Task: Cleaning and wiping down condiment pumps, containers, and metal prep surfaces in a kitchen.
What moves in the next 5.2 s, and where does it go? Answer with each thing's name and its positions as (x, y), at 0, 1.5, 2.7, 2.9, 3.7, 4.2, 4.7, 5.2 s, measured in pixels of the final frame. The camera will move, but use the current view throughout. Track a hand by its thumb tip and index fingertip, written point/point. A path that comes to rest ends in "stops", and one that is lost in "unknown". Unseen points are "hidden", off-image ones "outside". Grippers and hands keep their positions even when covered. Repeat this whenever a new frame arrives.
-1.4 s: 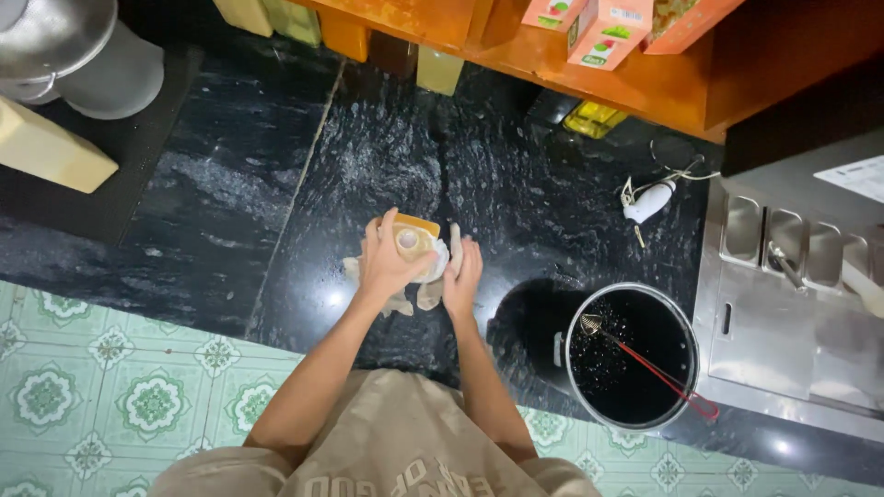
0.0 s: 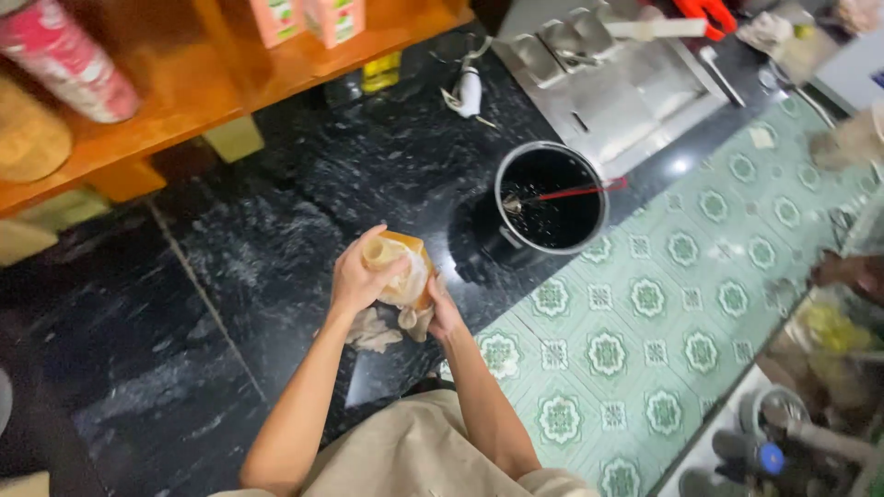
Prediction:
orange syrup bottle with plastic wrap: (398, 269) (382, 253) (376, 173) (375, 157) (365, 66) (354, 35) stops
beige hemmed cloth: (417, 319) (429, 282) (417, 138) (409, 138) (363, 88) (359, 78) (359, 98) (342, 158)
frayed off-white rag: (370, 330) (370, 330) (370, 330) (370, 330) (370, 330) (370, 330) (370, 330) (333, 237)
left hand: (405, 258)/(382, 224) (384, 247)/(352, 228) (378, 198)/(377, 189) (371, 184)/(370, 178) (346, 126)/(344, 107) (341, 108)/(328, 79) (339, 152)/(334, 139) (347, 232)/(329, 219)
right hand: (432, 275)/(417, 263) (416, 259)/(418, 253) (387, 209)/(385, 189) (379, 199)/(376, 172) (346, 103)/(355, 111) (335, 89)/(337, 64) (360, 144)/(377, 128) (365, 205)/(367, 193)

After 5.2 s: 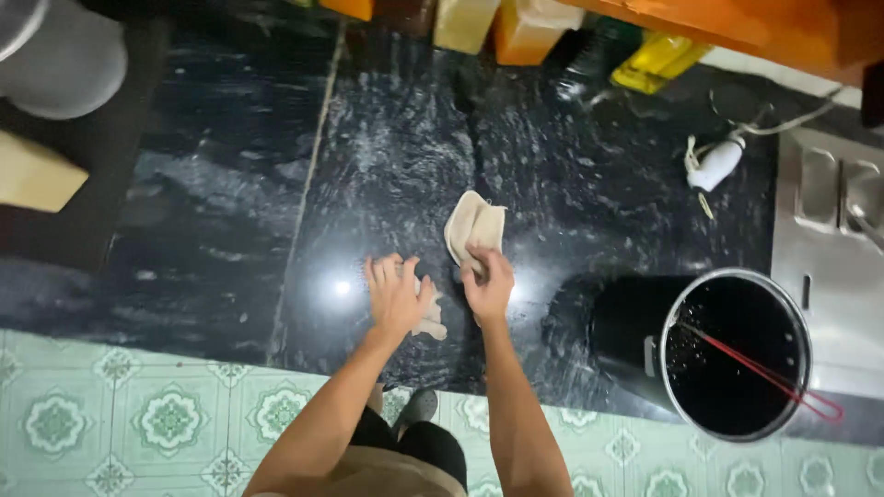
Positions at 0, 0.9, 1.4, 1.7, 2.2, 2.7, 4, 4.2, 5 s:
beige hemmed cloth: (475, 229) (577, 318) (641, 351) (641, 374) (641, 374) (641, 374) (641, 374) (641, 374) (660, 369)
frayed off-white rag: (420, 306) (500, 305) (610, 365) (610, 365) (610, 365) (610, 365) (610, 365) (610, 365) (610, 427)
black pot with red-handled scoop: (729, 355) (729, 355) (729, 355) (741, 322) (682, 307) (614, 258) (465, 220) stops
left hand: (429, 279)/(414, 257) (523, 338)/(523, 302) (624, 353)/(629, 324) (642, 318)/(649, 289) (610, 284)/(615, 266) (508, 240)/(526, 237) (466, 315)/(440, 285) (591, 385)/(574, 343) (610, 387)/(606, 361)
right hand: (463, 260)/(470, 246) (521, 343)/(549, 315) (609, 359)/(612, 356) (670, 363)/(658, 362) (739, 336)/(718, 318) (692, 295)/(664, 275) (525, 296)/(513, 311) (586, 347)/(581, 351) (608, 377)/(615, 333)

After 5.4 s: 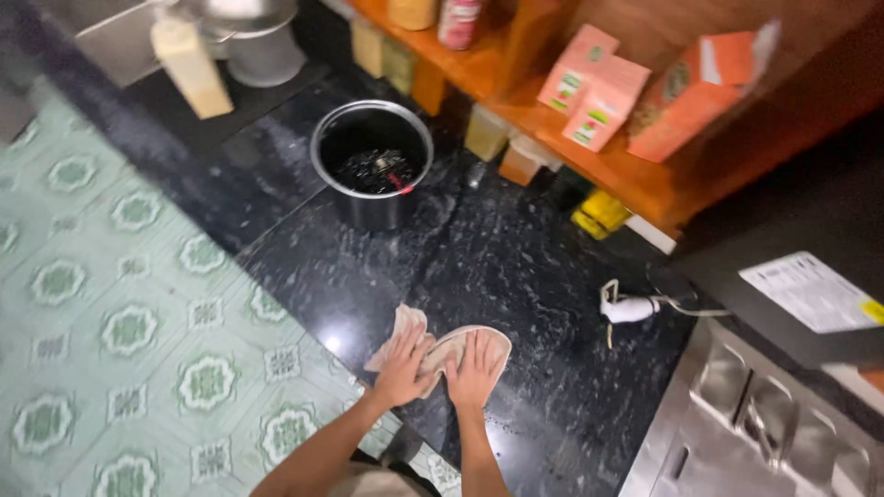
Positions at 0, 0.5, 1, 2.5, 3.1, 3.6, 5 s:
beige hemmed cloth: (472, 355) (464, 326) (455, 272) (514, 177) (515, 182) (513, 173) (539, 188)
frayed off-white rag: (401, 345) (409, 295) (418, 227) (508, 134) (510, 133) (505, 127) (456, 188)
green pump bottle: hidden (559, 135) (559, 135) (559, 135) (549, 139) (557, 132) (504, 179)
left hand: (436, 371)/(433, 335) (409, 336)/(411, 301) (431, 264)/(432, 229) (536, 142)/(541, 120) (541, 146)/(540, 114) (525, 148)/(530, 122) (503, 172)/(511, 135)
right hand: (451, 353)/(474, 329) (409, 331)/(461, 312) (424, 268)/(453, 256) (536, 153)/(562, 145) (538, 155)/(568, 146) (531, 166)/(558, 152) (544, 205)/(551, 196)

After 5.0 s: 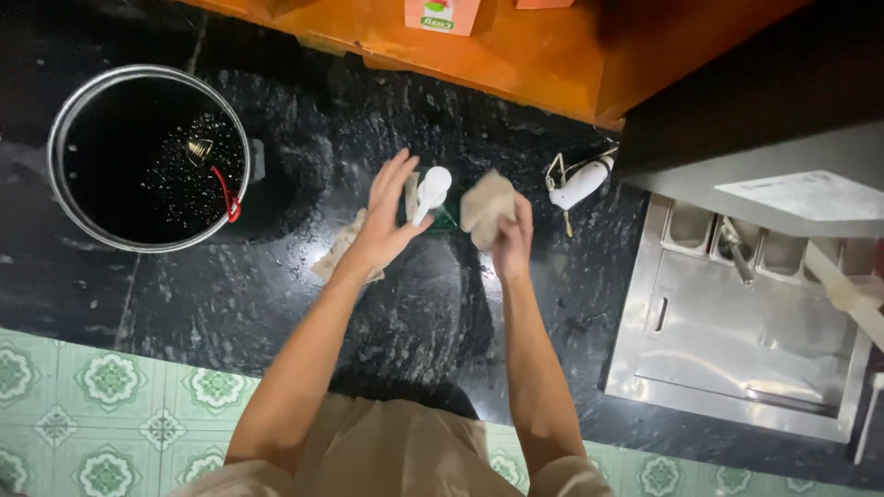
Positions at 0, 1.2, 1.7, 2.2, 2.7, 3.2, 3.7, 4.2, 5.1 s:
beige hemmed cloth: (486, 207) (487, 239) (480, 248) (505, 246) (493, 271) (490, 261) (478, 274) (479, 263) (489, 265)
green pump bottle: (435, 207) (451, 249) (458, 242) (468, 254) (472, 255) (458, 250) (459, 258) (453, 261) (448, 254)
left hand: (429, 220)/(415, 160) (467, 251)/(474, 215) (468, 229)/(444, 216) (495, 265)/(490, 239) (483, 262)/(479, 234) (485, 261)/(460, 221) (477, 273)/(471, 221) (475, 272)/(455, 237) (474, 276)/(442, 238)
right hand: (501, 216)/(506, 193) (489, 235)/(490, 218) (492, 237)/(489, 221) (503, 240)/(509, 218) (496, 253)/(489, 236) (518, 249)/(509, 223) (504, 250)/(489, 243) (494, 242)/(488, 226) (479, 251)/(480, 238)

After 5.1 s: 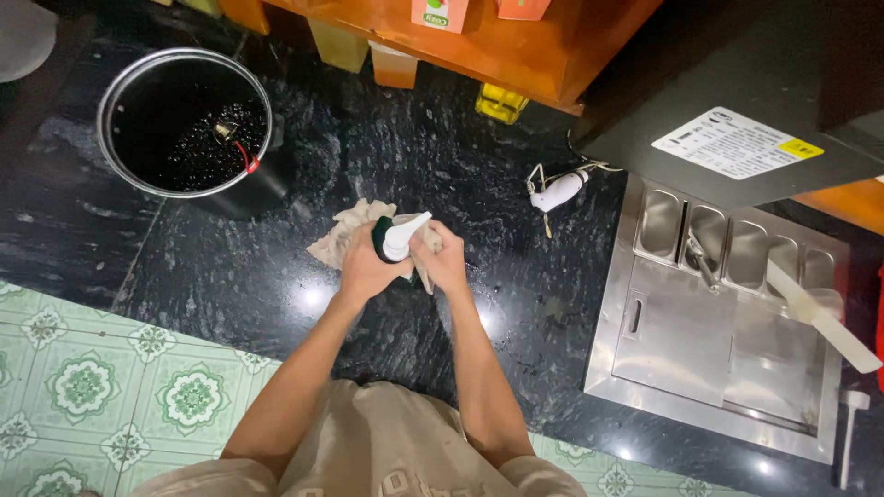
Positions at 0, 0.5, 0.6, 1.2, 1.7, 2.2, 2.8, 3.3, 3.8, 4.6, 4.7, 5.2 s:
beige hemmed cloth: (425, 251) (431, 280) (435, 271) (431, 269) (423, 296) (443, 270) (421, 280) (415, 272) (418, 265) (427, 268) (425, 267) (458, 241)
green pump bottle: (391, 242) (406, 261) (411, 252) (404, 245) (407, 243) (407, 238) (392, 231) (385, 224) (391, 210) (424, 212) (423, 207) (408, 188)
left hand: (409, 259)/(381, 221) (408, 277)/(399, 216) (418, 268)/(401, 212) (412, 240)/(398, 210) (386, 214)/(383, 197) (394, 217)/(388, 193) (367, 203)/(359, 191) (377, 203)/(359, 191) (400, 202)/(380, 168) (435, 200)/(421, 168) (433, 196)/(419, 164) (424, 179)/(409, 147)
right hand: (415, 236)/(419, 226) (437, 249)/(432, 243) (438, 244)/(433, 233) (443, 243)/(433, 238) (466, 265)/(437, 250) (447, 256)/(452, 234) (442, 253)/(438, 242) (412, 251)/(423, 245) (441, 248)/(436, 245) (449, 251)/(445, 243) (446, 248)/(443, 240) (469, 233)/(480, 222)

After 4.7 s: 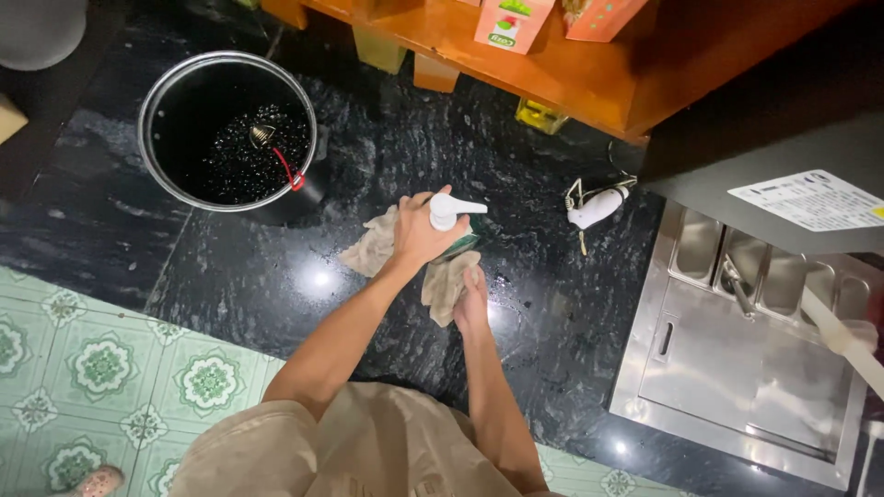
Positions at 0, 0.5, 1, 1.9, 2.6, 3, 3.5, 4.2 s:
beige hemmed cloth: (447, 286) (481, 259) (444, 208) (469, 112) (448, 148) (438, 164) (433, 132) (446, 101)
green pump bottle: (453, 232) (437, 212) (414, 154) (402, 81) (402, 94) (422, 96) (435, 16) (435, 16)
left hand: (463, 221)/(449, 187) (454, 203)/(439, 170) (427, 153)/(404, 128) (427, 142)/(373, 97) (414, 147)/(367, 106) (403, 166)/(402, 145) (408, 122)/(397, 80) (421, 113)/(418, 65)
right hand: (469, 267)/(465, 258) (494, 253)/(503, 240) (429, 229)/(440, 199) (469, 118)/(481, 113) (434, 167)/(444, 148) (415, 177)/(436, 160) (409, 153)/(418, 130) (416, 111)/(441, 85)

